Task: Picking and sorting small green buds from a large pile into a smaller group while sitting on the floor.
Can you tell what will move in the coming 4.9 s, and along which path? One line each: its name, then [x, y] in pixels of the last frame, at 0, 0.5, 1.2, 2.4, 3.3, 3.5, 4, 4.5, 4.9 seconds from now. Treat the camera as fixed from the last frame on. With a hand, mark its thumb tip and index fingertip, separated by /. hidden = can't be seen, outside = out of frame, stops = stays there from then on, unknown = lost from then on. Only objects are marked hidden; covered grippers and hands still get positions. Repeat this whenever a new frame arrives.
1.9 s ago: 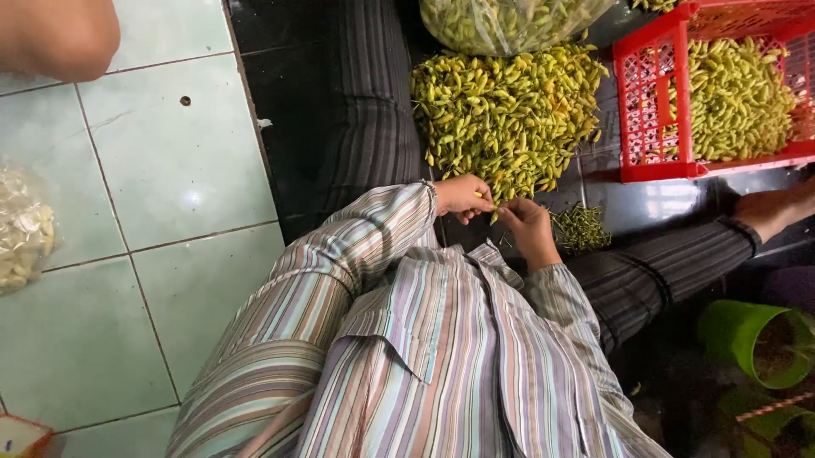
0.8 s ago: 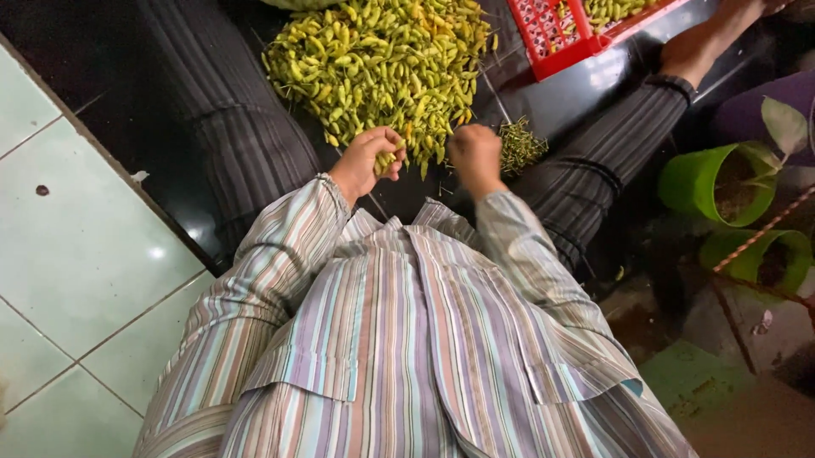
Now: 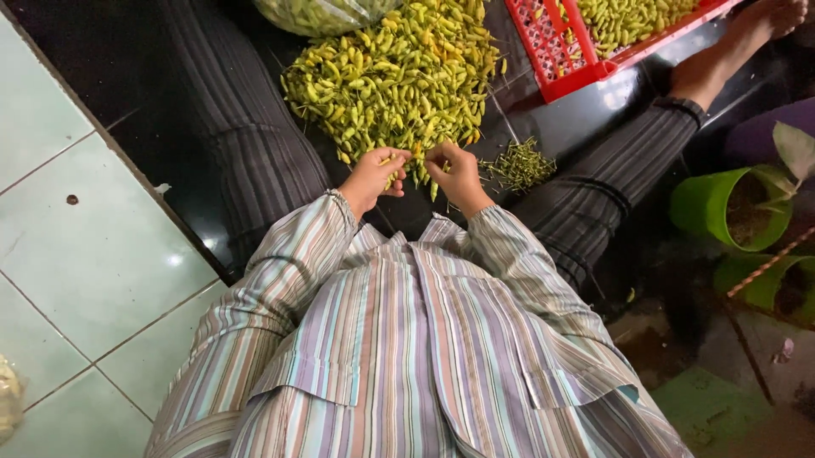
left hand: [403, 157]/[408, 155] [409, 164]/[409, 163] [394, 154]/[393, 154] [417, 181]/[412, 185] [399, 169]/[400, 166] [404, 178]/[405, 173] [410, 182]/[405, 182] [399, 164]/[403, 161] [406, 172]/[410, 167]
right hand: [427, 165]/[428, 160] [419, 172]/[418, 171] [433, 180]/[442, 186] [427, 167]/[430, 174] [432, 161]/[433, 158] [416, 171]/[421, 172] [428, 156]/[439, 163] [446, 167]/[454, 167] [432, 161]/[430, 150]

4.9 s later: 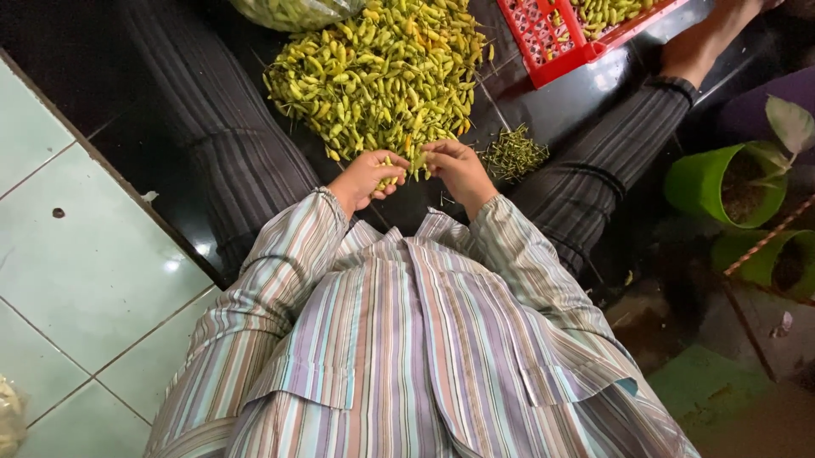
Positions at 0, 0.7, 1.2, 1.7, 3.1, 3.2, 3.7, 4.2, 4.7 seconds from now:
left hand: [401, 170]/[404, 164] [409, 170]/[405, 171] [401, 154]/[398, 161] [398, 158]/[393, 162] [391, 155]/[388, 161] [390, 153]/[388, 159] [397, 155]/[393, 157] [396, 153]/[392, 155] [388, 152]/[387, 155]
right hand: [425, 157]/[423, 146] [409, 162]/[413, 167] [467, 154]/[471, 137] [428, 161]/[431, 160] [402, 153]/[415, 147] [410, 150]/[417, 147] [408, 164]/[410, 160] [408, 161]/[409, 163] [468, 153]/[473, 153]

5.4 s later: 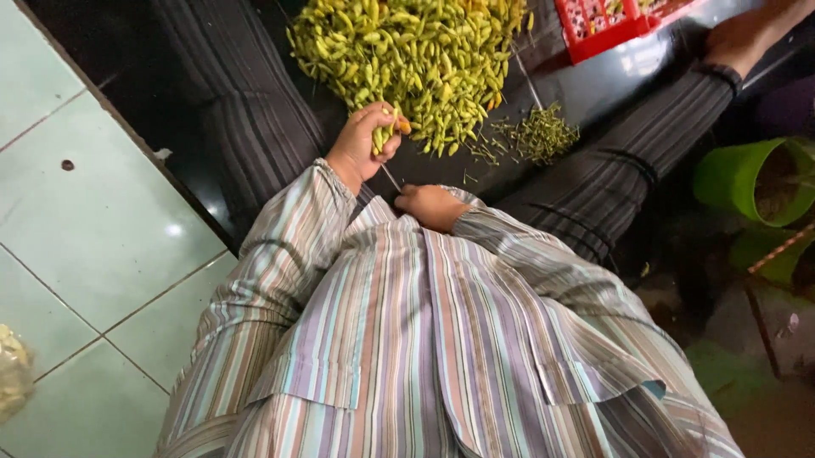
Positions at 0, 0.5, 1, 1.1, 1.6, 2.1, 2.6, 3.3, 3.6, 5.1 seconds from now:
handful of green chilies: [383, 134] [390, 133] [437, 86] [515, 11] hidden hidden hidden hidden hidden hidden
small green chili: [399, 193] [404, 124] hidden hidden hidden hidden hidden hidden hidden hidden
left hand: [392, 114]/[388, 117] [394, 114]/[392, 115] [438, 61]/[436, 69] outside outside [271, 231]/[262, 216] [235, 245]/[242, 239] [232, 227]/[229, 227] [277, 249]/[287, 241] [279, 266]/[274, 247]
right hand: [407, 206]/[404, 208] [408, 135]/[409, 112] [484, 142]/[482, 135] [481, 139]/[480, 132] [484, 143]/[483, 134] [493, 124]/[488, 119] [490, 122]/[485, 119] [487, 121]/[485, 118] [484, 120]/[480, 118] [481, 131]/[480, 126]

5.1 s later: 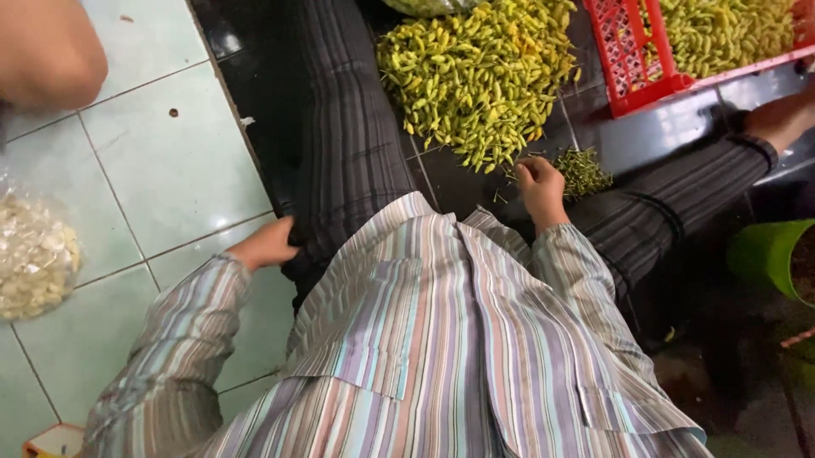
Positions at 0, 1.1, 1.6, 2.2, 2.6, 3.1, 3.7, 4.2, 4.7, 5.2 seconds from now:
left hand: [300, 250]/[298, 233] [302, 225]/[300, 201] [329, 186]/[313, 171] [340, 218]/[315, 212] [326, 217]/[312, 222] [314, 214]/[306, 218] [304, 214]/[292, 210] [276, 238]/[275, 225] [323, 228]/[306, 215] [381, 202]/[372, 162]
right hand: [519, 167]/[519, 164] [518, 164]/[516, 161] [512, 164]/[510, 161] [516, 157]/[515, 156] [514, 167]/[517, 165] [507, 175]/[509, 169] [488, 164]/[492, 161] [503, 154]/[507, 152] [502, 160]/[506, 161] [475, 182]/[479, 178]

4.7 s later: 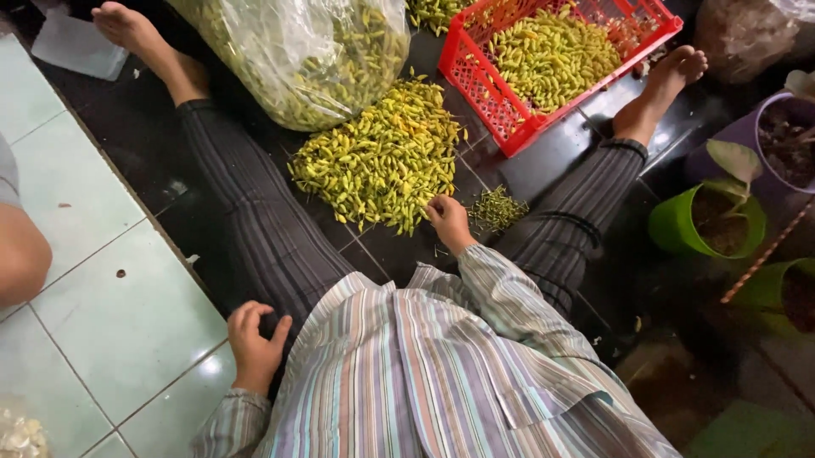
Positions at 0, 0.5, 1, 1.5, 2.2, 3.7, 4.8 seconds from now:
handful of green chilies: hidden [411, 229] [405, 257] [403, 251] [369, 234] [394, 235] [386, 236]
left hand: [288, 319]/[270, 313] [331, 278]/[311, 247] [406, 266]/[407, 260] [407, 258]/[402, 255] [376, 225]/[377, 227] [403, 243]/[398, 243] [395, 221]/[397, 226]
right hand: [428, 209]/[431, 209] [410, 235]/[412, 231] [414, 258]/[418, 260] [408, 250]/[414, 254] [445, 217]/[450, 214] [403, 231]/[405, 231] [417, 220]/[417, 214]

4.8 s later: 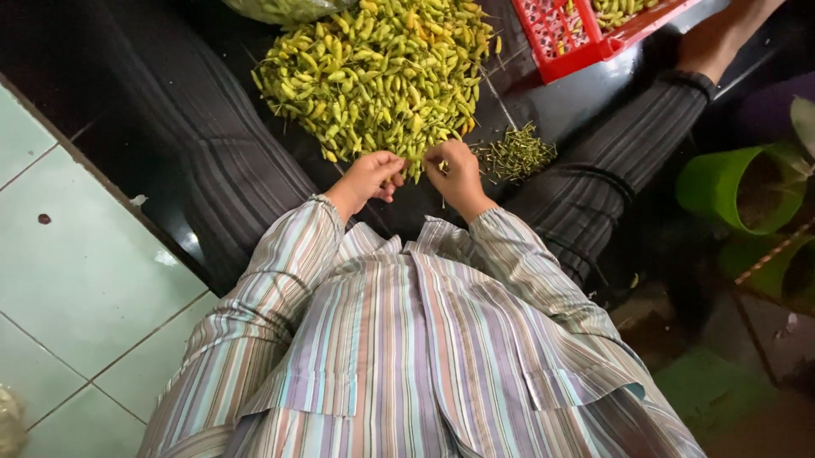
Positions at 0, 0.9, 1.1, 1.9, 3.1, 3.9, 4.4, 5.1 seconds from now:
left hand: [400, 162]/[402, 168] [398, 167]/[399, 172] [392, 167]/[399, 173] [415, 171]/[415, 175] [406, 170]/[408, 173] [409, 168]/[409, 174] [397, 166]/[400, 168] [414, 178]/[414, 179]
right hand: [426, 164]/[428, 157] [468, 148]/[472, 146] [463, 155]/[466, 148] [419, 168]/[419, 162] [440, 162]/[448, 158] [418, 170]/[418, 169] [443, 167]/[448, 159] [418, 164]/[418, 162]

